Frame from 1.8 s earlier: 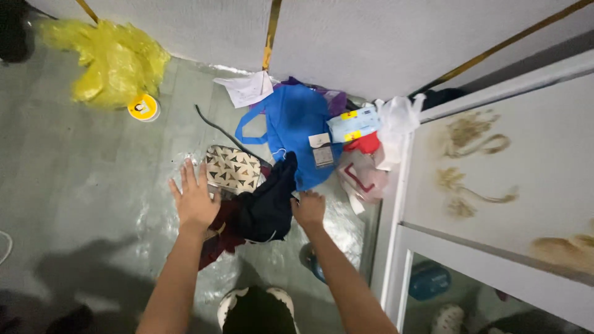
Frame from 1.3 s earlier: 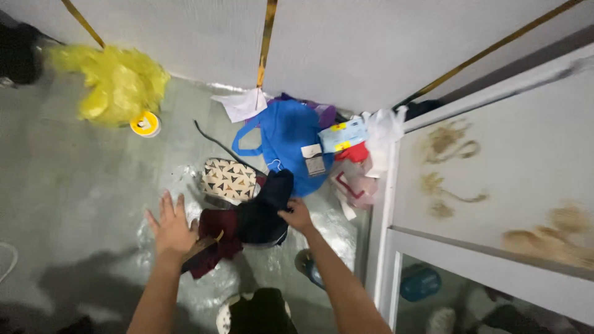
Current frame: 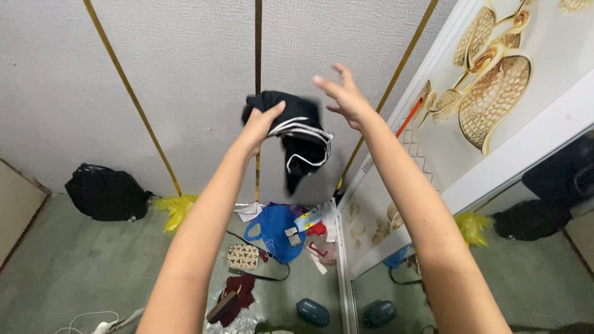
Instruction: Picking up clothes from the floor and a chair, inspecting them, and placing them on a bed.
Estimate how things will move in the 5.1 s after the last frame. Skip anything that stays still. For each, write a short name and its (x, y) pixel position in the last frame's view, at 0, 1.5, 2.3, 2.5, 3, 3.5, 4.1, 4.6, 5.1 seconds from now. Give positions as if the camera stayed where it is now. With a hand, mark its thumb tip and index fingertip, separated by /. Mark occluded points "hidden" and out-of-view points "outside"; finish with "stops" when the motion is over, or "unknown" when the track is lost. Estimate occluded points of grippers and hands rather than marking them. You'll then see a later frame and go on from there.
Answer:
black shorts with white trim: (295, 135) (288, 160) (287, 168) (265, 169) (277, 165) (276, 179) (275, 187) (268, 167) (266, 186)
left hand: (283, 103)/(279, 100) (272, 105)/(282, 92) (246, 92)/(254, 82) (174, 97)/(184, 85) (217, 86)/(223, 73) (211, 92)/(204, 80) (278, 78)/(277, 70) (262, 59)/(265, 55) (229, 103)/(228, 81)
right hand: (319, 79)/(332, 66) (327, 84)/(320, 96) (299, 107)/(296, 96) (346, 115)/(340, 113) (343, 102)/(338, 99) (344, 89)/(343, 92) (305, 93)/(295, 66) (295, 130)/(291, 112) (300, 117)/(315, 113)

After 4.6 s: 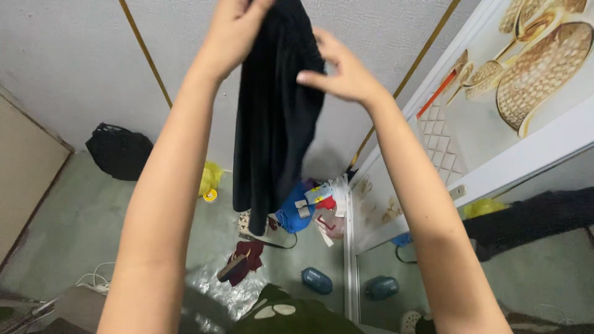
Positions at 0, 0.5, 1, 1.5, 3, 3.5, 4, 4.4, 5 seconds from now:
black shorts with white trim: (274, 116) (276, 135) (266, 136) (254, 119) (225, 164) outside outside outside outside
left hand: outside (240, 43)/(240, 20) (212, 61)/(201, 51) (219, 55)/(207, 47) (182, 147)/(174, 127) outside outside unknown
right hand: (302, 78)/(299, 60) (308, 69)/(324, 67) (273, 61)/(282, 54) (282, 51)/(280, 30) (230, 40)/(216, 20) (78, 265)/(66, 261) outside outside unknown

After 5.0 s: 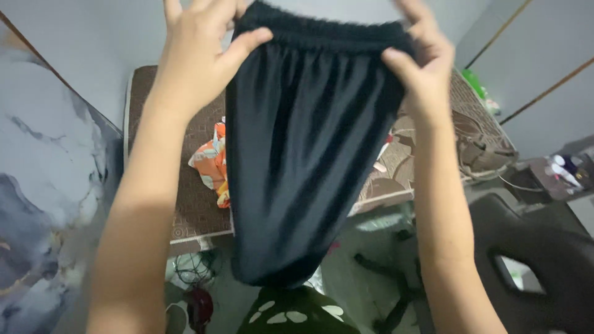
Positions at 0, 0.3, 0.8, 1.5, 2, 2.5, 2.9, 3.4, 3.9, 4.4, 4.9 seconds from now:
black shorts with white trim: (302, 144) (271, 157) (269, 180) (269, 180) (269, 180) (269, 180) (269, 180) hidden hidden hidden hidden
left hand: (264, 37)/(241, 22) (243, 51)/(227, 48) (247, 87)/(235, 71) (281, 86)/(276, 57) (334, 108)/(337, 76) (422, 164)/(444, 133) (575, 249)/outside outside outside outside outside
right hand: (387, 58)/(400, 52) (310, 65)/(320, 60) (283, 92)/(294, 64) (308, 95)/(320, 65) (355, 126)/(376, 97) (445, 197)/(488, 172) (592, 313)/outside outside outside unknown

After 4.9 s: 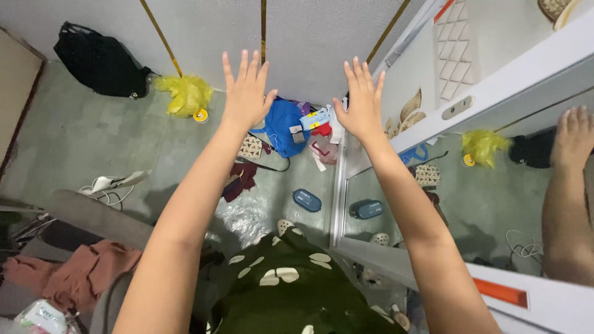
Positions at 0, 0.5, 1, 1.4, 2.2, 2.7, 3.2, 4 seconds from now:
maroon garment: (240, 179) (240, 179) (240, 179) (240, 179) (284, 125) (253, 42) outside outside
left hand: (275, 92)/(264, 61) (256, 89)/(241, 65) (263, 107)/(252, 91) (272, 137)/(262, 125) (272, 128)/(269, 120) (248, 20)/(242, 11) outside outside
right hand: (335, 102)/(347, 62) (339, 80)/(351, 51) (351, 93)/(362, 74) (350, 107)/(357, 89) (347, 116)/(350, 101) (326, 60)/(330, 28) (302, 5)/outside outside

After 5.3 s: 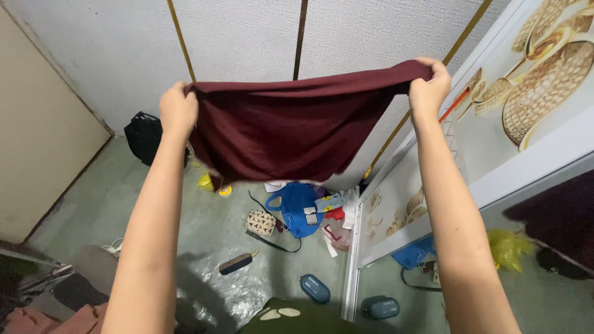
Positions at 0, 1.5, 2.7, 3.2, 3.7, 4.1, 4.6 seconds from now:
maroon garment: (288, 128) (306, 152) (323, 91) (343, 121) (375, 124) (364, 155) (327, 131)
left hand: (192, 89)/(191, 86) (324, 86)/(324, 77) (305, 158)/(296, 147) (293, 168)/(288, 164) (323, 176)/(329, 184) (278, 152)/(280, 165) (201, 91)/(201, 92)
right hand: (420, 77)/(418, 58) (332, 93)/(330, 70) unknown

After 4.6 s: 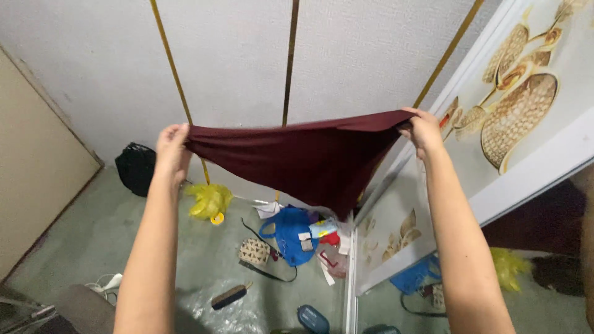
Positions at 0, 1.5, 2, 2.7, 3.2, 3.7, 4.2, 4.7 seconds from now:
maroon garment: (311, 160) (300, 194) (287, 166) (278, 171) (255, 161) (264, 149) (269, 128) (277, 147)
left hand: (185, 127)/(185, 127) (309, 139)/(305, 124) (290, 110)/(304, 97) (269, 96)/(282, 78) (235, 82)/(242, 64) (197, 108)/(201, 99) (177, 78)/(171, 55) (275, 96)/(289, 91)
right hand: (409, 120)/(400, 110) (302, 121)/(302, 128) (307, 130)/(303, 127) (287, 157)/(287, 136) (274, 155)/(276, 145) (316, 110)/(321, 107) (336, 78)/(346, 68) (281, 77)/(287, 75)

